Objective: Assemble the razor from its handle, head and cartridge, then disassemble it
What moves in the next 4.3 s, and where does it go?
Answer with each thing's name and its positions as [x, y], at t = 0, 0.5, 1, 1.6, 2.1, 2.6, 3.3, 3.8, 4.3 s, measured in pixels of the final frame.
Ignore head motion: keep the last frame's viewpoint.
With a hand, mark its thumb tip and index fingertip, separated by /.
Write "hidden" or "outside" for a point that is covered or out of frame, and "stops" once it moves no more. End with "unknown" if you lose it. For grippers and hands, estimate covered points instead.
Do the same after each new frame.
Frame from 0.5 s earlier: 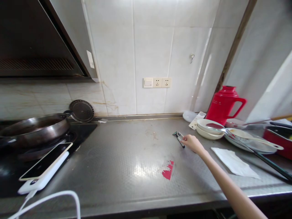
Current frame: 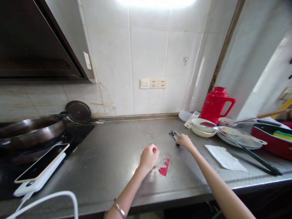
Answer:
black and silver razor handle: [175, 138] [157, 131] [145, 139] [135, 144] stops
white toothbrush: [177, 134] [177, 134] [177, 134] [177, 134] [182, 140] [151, 142] [144, 145] stops
dark razor cartridge head: [171, 133] [153, 126] [142, 132] [135, 136] stops
left hand: [157, 150]/[159, 153] [154, 133]/[154, 140] [145, 138]/[144, 141] [136, 143]/[134, 144] [136, 143]/[134, 145] [138, 142]/[136, 144] [137, 139]/[134, 144] [134, 133]/[131, 137] [134, 132]/[131, 136]
right hand: [179, 142]/[179, 142] [160, 137]/[161, 137] [148, 142]/[150, 143] [179, 138]/[179, 138] [182, 140]/[183, 141] [151, 141]/[152, 143] [152, 139]/[153, 140] [193, 139]/[185, 133] [191, 140]/[183, 132]

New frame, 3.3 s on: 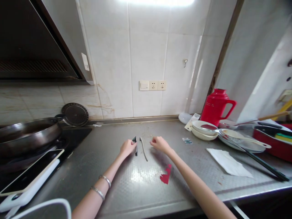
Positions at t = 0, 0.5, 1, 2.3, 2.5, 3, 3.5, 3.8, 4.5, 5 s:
black and silver razor handle: [136, 148] [136, 148] [136, 148] [136, 148] [136, 148] [136, 148] [131, 144] stops
clear plastic cartridge case: [187, 141] [187, 141] [187, 139] [147, 142] stops
left hand: [137, 143]/[133, 148] [133, 136]/[130, 141] [133, 136]/[130, 140] [132, 144]/[132, 147] [132, 142]/[132, 145] [136, 144]/[135, 147] [133, 137]/[134, 140] [130, 136]/[133, 140] stops
right hand: [152, 142]/[153, 144] [194, 143]/[186, 135] [192, 143]/[184, 135] [152, 143]/[148, 136] [155, 137]/[154, 137] [157, 138]/[155, 138] stops

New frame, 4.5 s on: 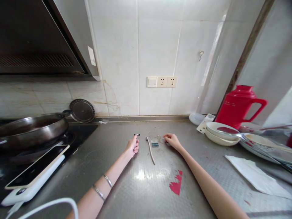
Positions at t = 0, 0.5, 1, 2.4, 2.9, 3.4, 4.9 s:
black and silver razor handle: [136, 144] [136, 142] [140, 138] [142, 138] [138, 135] [138, 135] [141, 137]
white toothbrush: [151, 151] [151, 151] [151, 151] [151, 151] [151, 151] [151, 151] [156, 131]
dark razor cartridge head: [137, 134] [138, 133] [143, 130] [143, 130] [142, 133] [142, 135] hidden
left hand: [138, 134]/[138, 142] [137, 134]/[138, 141] [142, 135]/[142, 143] [144, 137]/[144, 144] [138, 134]/[141, 140] [138, 135]/[141, 140] [145, 138]/[143, 139]
right hand: [166, 138]/[163, 138] [166, 138]/[163, 138] [147, 130]/[144, 130] [147, 131]/[144, 132] [145, 133]/[143, 133] [149, 135]/[148, 134] [160, 133]/[156, 131]

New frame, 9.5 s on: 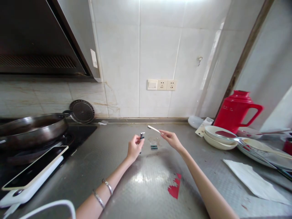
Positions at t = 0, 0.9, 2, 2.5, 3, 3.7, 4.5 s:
white toothbrush: [158, 131] [150, 143] [151, 143] [146, 146] [138, 156] [155, 132] [155, 136]
right hand: [162, 135]/[158, 131] [151, 151]/[150, 141] [148, 149]/[151, 140] [144, 151]/[148, 142] [136, 162]/[140, 150] [158, 130]/[157, 140] [157, 134]/[156, 144]

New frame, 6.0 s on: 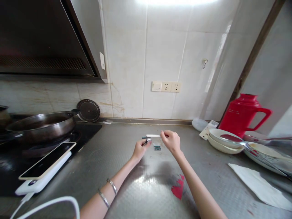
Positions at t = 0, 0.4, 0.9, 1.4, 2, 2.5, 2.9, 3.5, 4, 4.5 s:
white toothbrush: [158, 136] [162, 138] [157, 141] [161, 139] [156, 143] [152, 148] [152, 147] [154, 144] [154, 145] [159, 129]
right hand: [162, 132]/[165, 140] [165, 133]/[169, 141] [163, 135]/[167, 142] [165, 134]/[169, 142] [156, 144]/[156, 150] [152, 150]/[153, 159] [152, 149]/[151, 156] [153, 147]/[153, 155] [154, 147]/[154, 155] [160, 131]/[160, 136]

